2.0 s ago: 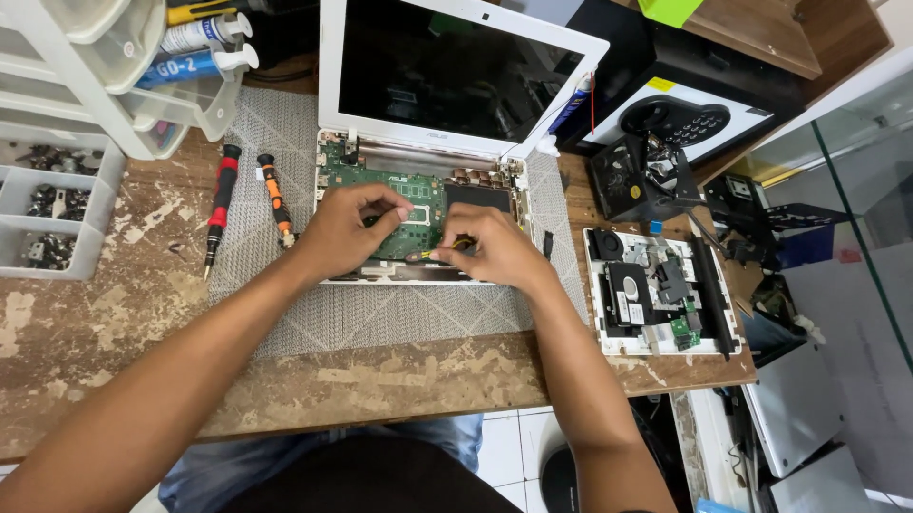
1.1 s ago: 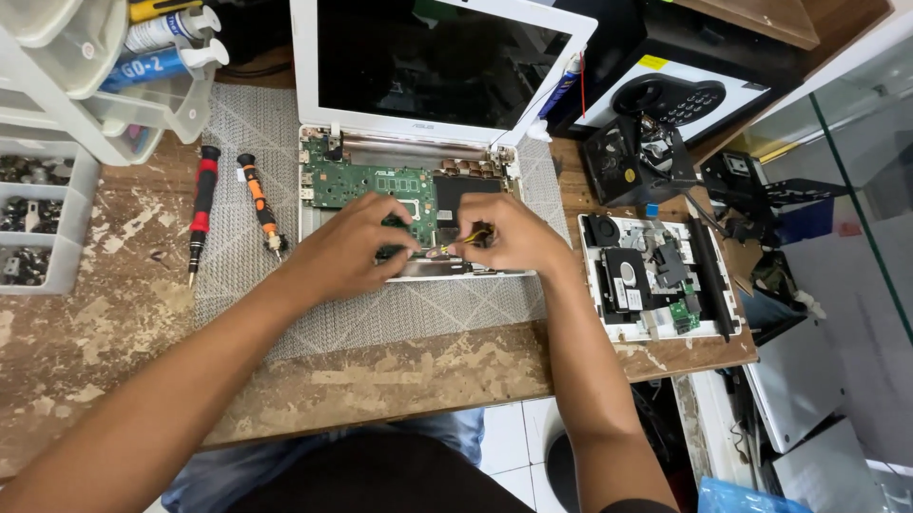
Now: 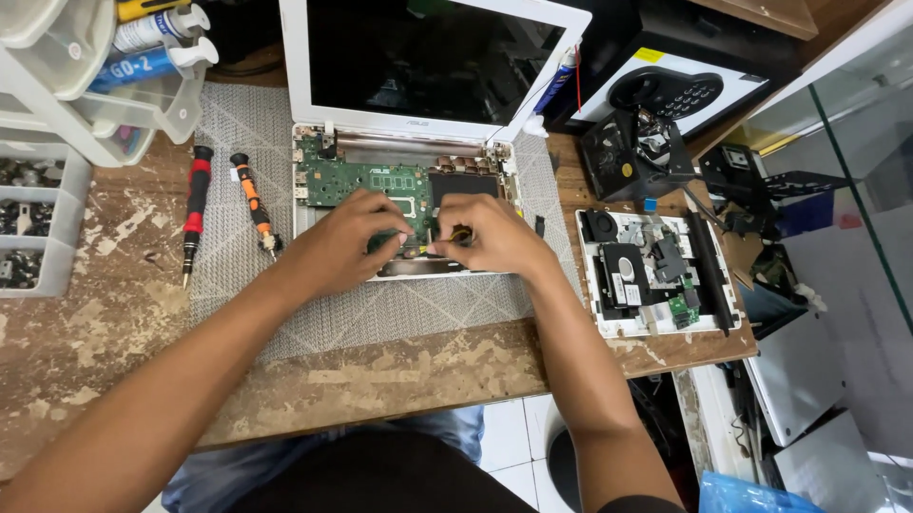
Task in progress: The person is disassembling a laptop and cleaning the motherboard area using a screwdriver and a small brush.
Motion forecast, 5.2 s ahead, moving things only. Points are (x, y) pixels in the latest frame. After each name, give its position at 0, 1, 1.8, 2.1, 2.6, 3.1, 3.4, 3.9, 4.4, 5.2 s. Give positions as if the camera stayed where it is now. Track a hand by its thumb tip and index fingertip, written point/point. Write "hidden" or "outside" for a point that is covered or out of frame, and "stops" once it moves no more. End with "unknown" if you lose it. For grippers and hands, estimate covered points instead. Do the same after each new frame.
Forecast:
small yellow-handled brush: (459, 239) (481, 216) (494, 281) (485, 291) (481, 294) (454, 294) (465, 283) (463, 294) (465, 296) (464, 307)
left hand: (398, 242)/(409, 238) (418, 257)/(420, 232) (428, 287)/(432, 247) (428, 285)/(432, 245) (433, 282)/(432, 241) (428, 276)/(428, 216) (427, 272)/(428, 214) (415, 258)/(425, 213) (406, 253)/(424, 214) (401, 253)/(424, 215)
right hand: (437, 249)/(447, 250) (465, 220)/(467, 223) (470, 250)/(464, 254) (468, 259)/(466, 262) (461, 263)/(461, 265) (439, 251)/(449, 256) (455, 241)/(454, 244) (444, 256)/(452, 256) (442, 257)/(449, 257) (440, 268)/(448, 267)

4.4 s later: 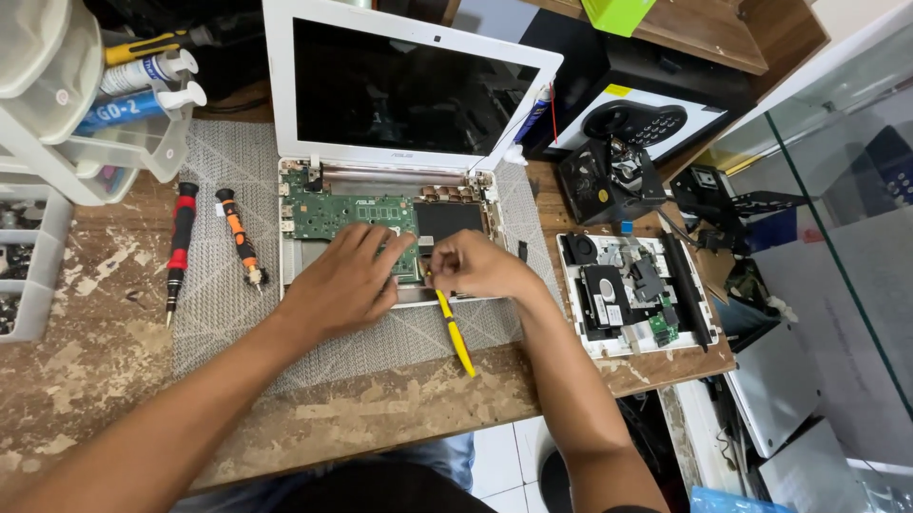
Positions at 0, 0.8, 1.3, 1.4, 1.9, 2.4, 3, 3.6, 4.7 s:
small yellow-handled brush: (451, 322) (450, 333) (461, 290) (472, 275) (464, 211) (448, 207) (453, 220) (461, 220) (438, 280)
left hand: (392, 281)/(409, 242) (387, 281)/(409, 243) (381, 282)/(407, 244) (380, 283)/(406, 244) (378, 283)/(399, 256) (380, 282)/(396, 260) (379, 282)/(397, 260) (385, 286)/(410, 266) (384, 284)/(407, 266)
right hand: (428, 284)/(435, 283) (426, 295)/(433, 294) (446, 251)/(441, 253) (456, 243)/(447, 241) (458, 206)/(444, 199) (437, 203)/(425, 198) (427, 214)/(419, 215) (442, 217)/(436, 214) (423, 247)/(420, 241)

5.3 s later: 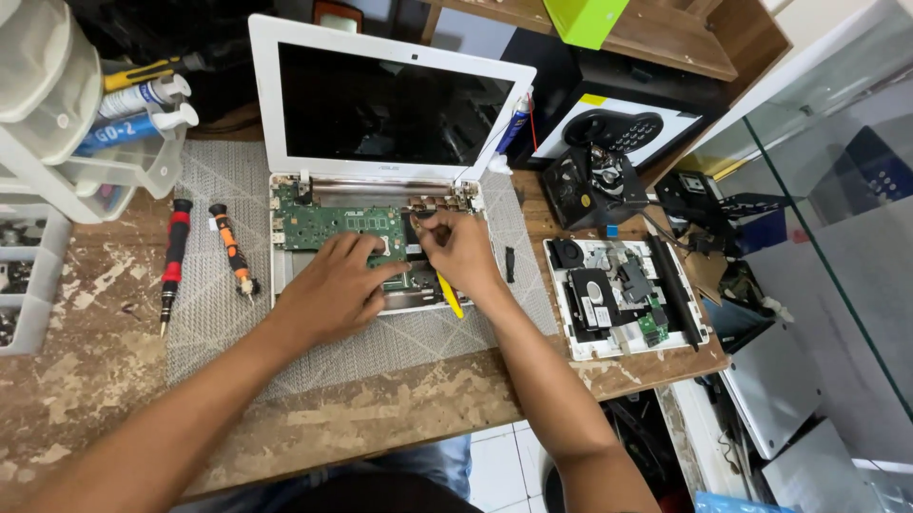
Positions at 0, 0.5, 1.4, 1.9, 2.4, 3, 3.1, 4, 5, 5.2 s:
small yellow-handled brush: (438, 272) (423, 282) (441, 275) (423, 284) (429, 291) (425, 275) (421, 277) (436, 292) (425, 293) (431, 298)
right hand: (419, 237)/(418, 231) (412, 244)/(409, 239) (421, 241)/(419, 238) (407, 244)/(406, 240) (413, 252)/(410, 251) (409, 241)/(408, 239) (406, 241)/(406, 237) (416, 262)/(413, 262) stops

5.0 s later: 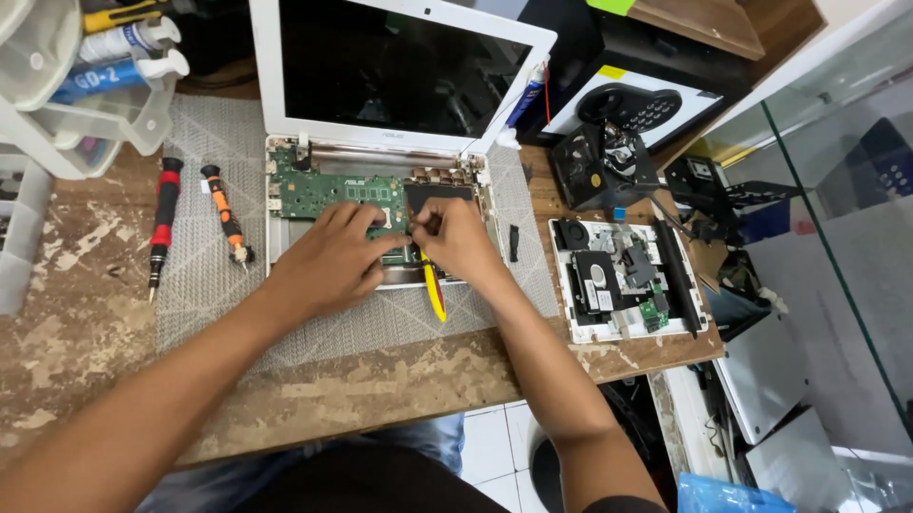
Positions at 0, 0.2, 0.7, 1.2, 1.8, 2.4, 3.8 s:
small yellow-handled brush: (428, 271) (434, 276) (442, 294) (422, 306) (436, 305) (447, 277) (433, 251)
left hand: (374, 265)/(398, 246) (374, 265)/(398, 247) (372, 264)/(397, 239) (374, 263)/(394, 234) (375, 262)/(394, 229) (375, 262)/(392, 234) (359, 245)/(394, 224)
right hand: (415, 232)/(414, 233) (419, 235)/(416, 234) (425, 264)/(422, 250) (411, 269)/(407, 242) (426, 269)/(424, 245) (443, 243)/(440, 220) (401, 269)/(402, 260)

